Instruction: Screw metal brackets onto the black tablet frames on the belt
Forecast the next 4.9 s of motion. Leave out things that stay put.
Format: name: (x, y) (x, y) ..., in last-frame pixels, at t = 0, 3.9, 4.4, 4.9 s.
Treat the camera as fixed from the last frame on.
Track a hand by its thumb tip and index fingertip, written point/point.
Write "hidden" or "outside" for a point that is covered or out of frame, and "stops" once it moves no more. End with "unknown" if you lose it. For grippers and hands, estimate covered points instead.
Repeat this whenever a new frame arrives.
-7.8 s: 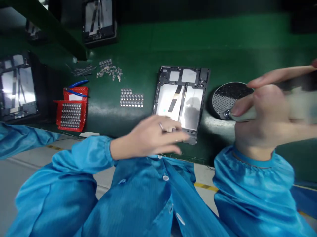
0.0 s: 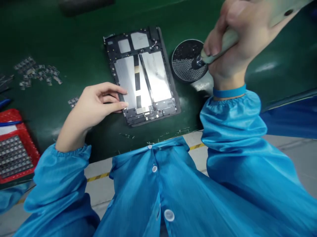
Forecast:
pale green electric screwdriver: (253, 23) hidden outside outside
black tablet frame: hidden outside outside (121, 77)
left hand: (130, 106)/(127, 94) outside outside (136, 98)/(122, 88)

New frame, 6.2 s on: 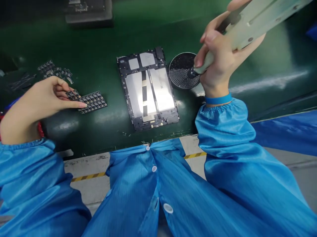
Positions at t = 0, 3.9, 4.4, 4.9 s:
pale green electric screwdriver: (248, 28) hidden hidden (226, 37)
black tablet frame: (148, 89) (146, 96) (146, 92) (146, 89)
left hand: (90, 104)/(71, 93) (136, 111)/(132, 104) (133, 116)/(133, 102) (135, 116)/(136, 103)

